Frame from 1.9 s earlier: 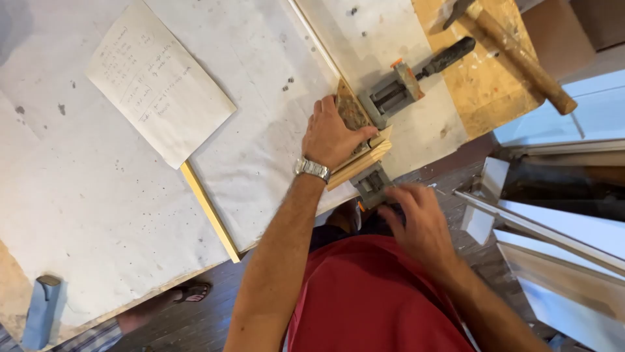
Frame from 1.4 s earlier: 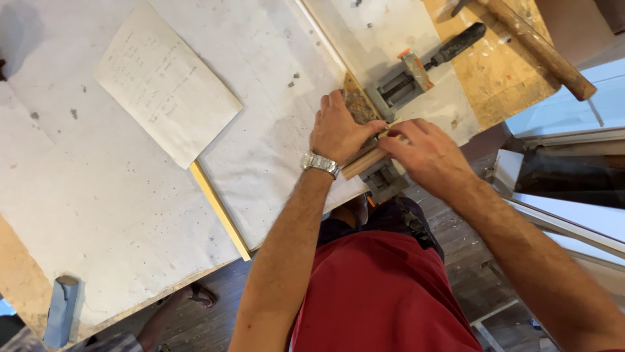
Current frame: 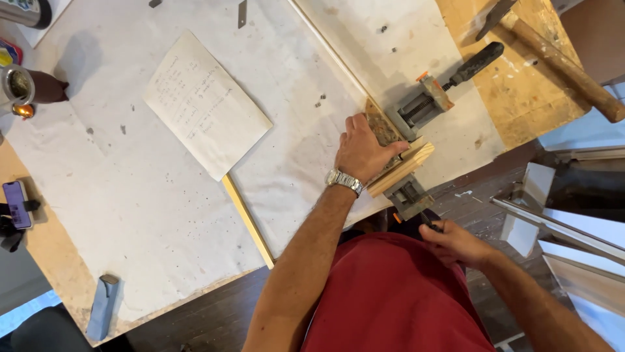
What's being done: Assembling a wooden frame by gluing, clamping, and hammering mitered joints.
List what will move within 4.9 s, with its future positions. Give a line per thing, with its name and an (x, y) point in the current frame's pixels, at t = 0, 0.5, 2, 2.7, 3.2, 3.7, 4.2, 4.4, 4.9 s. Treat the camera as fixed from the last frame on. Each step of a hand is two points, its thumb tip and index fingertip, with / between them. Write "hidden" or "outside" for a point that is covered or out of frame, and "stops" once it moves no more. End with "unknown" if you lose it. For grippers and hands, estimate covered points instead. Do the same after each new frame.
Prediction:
metal corner clamp: (398, 139) (400, 139) (395, 144) (392, 150) (396, 146) (400, 132) (394, 140) (393, 139) (394, 151)
long thin frame molding: (330, 49) (330, 49) (335, 55) (327, 65) (334, 69) stops
left hand: (413, 143)/(367, 126) (411, 147)/(369, 127) (381, 122)/(365, 104) (378, 126)/(362, 107) (385, 88)/(385, 90) (481, 115)/(452, 61) (461, 112)/(440, 71) (347, 146)/(349, 138) (341, 208)/(340, 211)
right hand: (418, 228)/(431, 246) (414, 233)/(428, 250) (461, 93)/(456, 75) (454, 92)/(449, 87) (450, 84)/(450, 80) (448, 66)/(460, 77) (445, 76)/(454, 71) (479, 120)/(483, 121) (428, 218)/(419, 249)

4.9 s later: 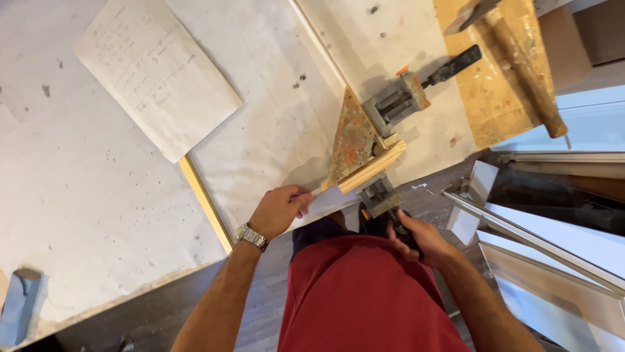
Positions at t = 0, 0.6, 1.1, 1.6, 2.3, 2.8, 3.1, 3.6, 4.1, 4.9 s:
left hand: (313, 196)/(311, 199) (317, 197)/(312, 199) (323, 192)/(320, 190) (320, 197)/(314, 202) (320, 191)/(317, 192) (318, 192)/(315, 193) (313, 180)/(305, 179) (325, 179)/(315, 181) (319, 193)/(319, 192) (320, 193)/(319, 191)
right hand: (400, 208)/(389, 239) (408, 210)/(407, 231) (405, 207)/(413, 216) (359, 186)/(389, 147) (363, 187)/(382, 155) (392, 138)/(413, 135) (450, 146)/(452, 153) (432, 209)/(420, 214) (406, 216)/(407, 226) (388, 224)/(397, 231)

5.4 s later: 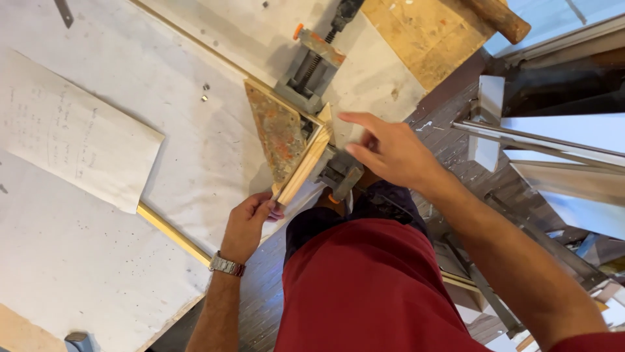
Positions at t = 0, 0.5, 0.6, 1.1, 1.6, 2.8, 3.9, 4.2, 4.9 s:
metal corner clamp: (297, 119) (297, 119) (297, 119) (297, 119) (297, 119) (308, 120) (347, 137) (331, 119) (336, 111)
wooden-handled hammer: (493, 12) (493, 12) (493, 12) (493, 12) (493, 12) (493, 12) (493, 12) (493, 12) outside
short mitered wood block: (305, 166) (305, 166) (305, 166) (305, 166) (305, 166) (305, 166) (317, 186) (305, 164) (313, 151)
long thin frame molding: (193, 41) (193, 41) (193, 41) (193, 41) (193, 41) (193, 41) outside outside outside
short thin frame molding: (283, 189) (280, 190) (280, 189) (282, 189) (285, 184) (290, 195) (267, 170) (264, 159) (271, 145)
left hand: (269, 202)/(275, 196) (270, 202)/(274, 196) (270, 203)/(274, 196) (271, 202)/(275, 196) (278, 200)/(280, 194) (411, 184)/(407, 183) (338, 227)/(334, 220) (340, 213)/(337, 208) (345, 209)/(334, 198)
right hand: (350, 145)/(341, 115) (343, 139)/(329, 131) (353, 135)/(338, 113) (355, 128)/(346, 106) (362, 59)/(343, 49) (366, 2)/outside (442, 133)/(443, 118) (423, 102)/(422, 79) outside

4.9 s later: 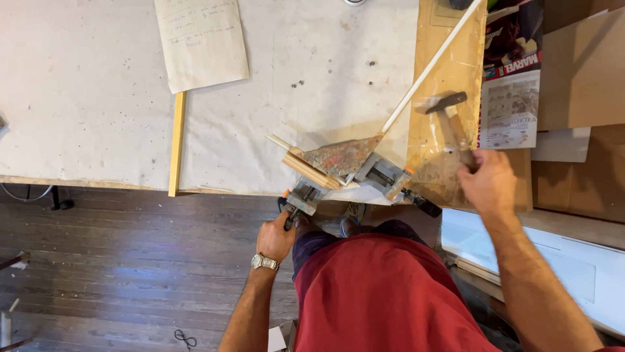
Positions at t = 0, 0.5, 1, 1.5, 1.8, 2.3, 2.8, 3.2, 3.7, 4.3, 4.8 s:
metal corner clamp: (344, 166) (347, 163) (368, 154) (403, 143) (422, 143) (427, 141) stops
wooden-handled hammer: (459, 137) (472, 175) (429, 186) (416, 208) (454, 231) (485, 241) (467, 265) (448, 255) (465, 243) (477, 212) (494, 217)
short mitered wood block: (311, 172) (314, 168) (333, 152) (371, 142) (398, 144) (410, 142) stops
long thin frame molding: (430, 66) (421, 78) (433, 93) (450, 94) (473, 93) (470, 87) stops
short thin frame molding: (287, 147) (290, 143) (314, 129) (344, 124) (363, 124) stops
left hand: (290, 227)/(290, 214) (290, 222)/(289, 219) (306, 212)/(304, 207) (350, 216)/(344, 202) (374, 219)/(363, 211) (335, 128)/(336, 131) (343, 85)/(352, 71) (356, 86)/(365, 78) (401, 151)/(406, 159) (423, 220)/(445, 220) (424, 233)/(428, 230)
right hand: (460, 166)/(467, 166) (470, 201)/(478, 205) (425, 218)/(431, 222) (399, 241)/(404, 246) (424, 257)/(428, 261) (451, 268)/(453, 273) (423, 281)/(420, 291) (410, 275)/(409, 279) (413, 249)/(404, 252) (406, 236)/(404, 239) (419, 244)/(419, 240)

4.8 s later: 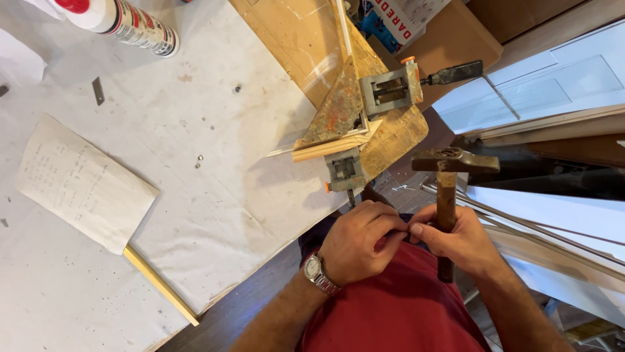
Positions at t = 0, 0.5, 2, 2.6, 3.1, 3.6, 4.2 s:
wooden-handled hammer: (446, 200) (448, 196) (406, 161) (399, 154) (378, 159) (375, 155) (373, 167)
left hand: (405, 231)/(406, 227) (365, 154)/(363, 158) (363, 125)/(361, 131) (361, 126)/(358, 133) (447, 197)/(432, 195) (440, 143)/(413, 162) (409, 130)/(396, 149)
right hand: (413, 230)/(410, 226) (426, 217)/(424, 210) (410, 183)/(409, 146) (403, 179)/(398, 143) (409, 226)/(411, 207) (404, 271)/(402, 262) (403, 223)/(399, 232)

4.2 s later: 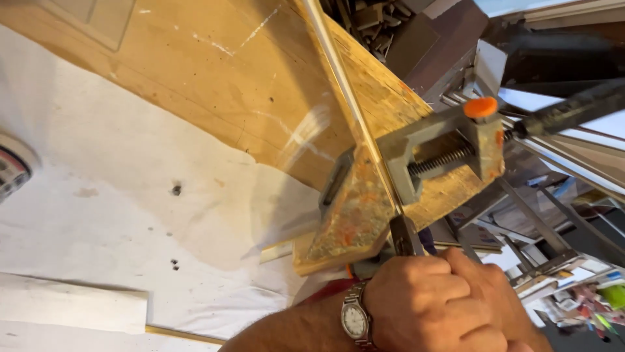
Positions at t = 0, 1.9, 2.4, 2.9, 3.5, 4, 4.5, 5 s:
metal corner clamp: (381, 200) (381, 200) (381, 200) (381, 200) (360, 164) (352, 141) (369, 207) (369, 207)
wooden-handled hammer: (408, 242) (426, 291) (417, 287) (484, 309) (500, 272) (511, 310) (465, 312) (243, 351)
short mitered wood block: (337, 259) (337, 259) (337, 259) (337, 259) (342, 222) (341, 208) (349, 343) (349, 343)
long thin frame molding: (337, 73) (337, 73) (337, 73) (337, 73) (331, 9) outside (320, 41) (321, 115)
short thin frame molding: (281, 250) (281, 250) (281, 250) (281, 250) (279, 221) (277, 208) (285, 299) (285, 299)
right hand: (448, 284)/(443, 290) (436, 279)/(452, 303) (443, 277)/(450, 294) (497, 312)/(496, 293) (539, 304)/(536, 274) (543, 320)/(536, 301) (504, 331)/(494, 305) (549, 211)/(563, 196)

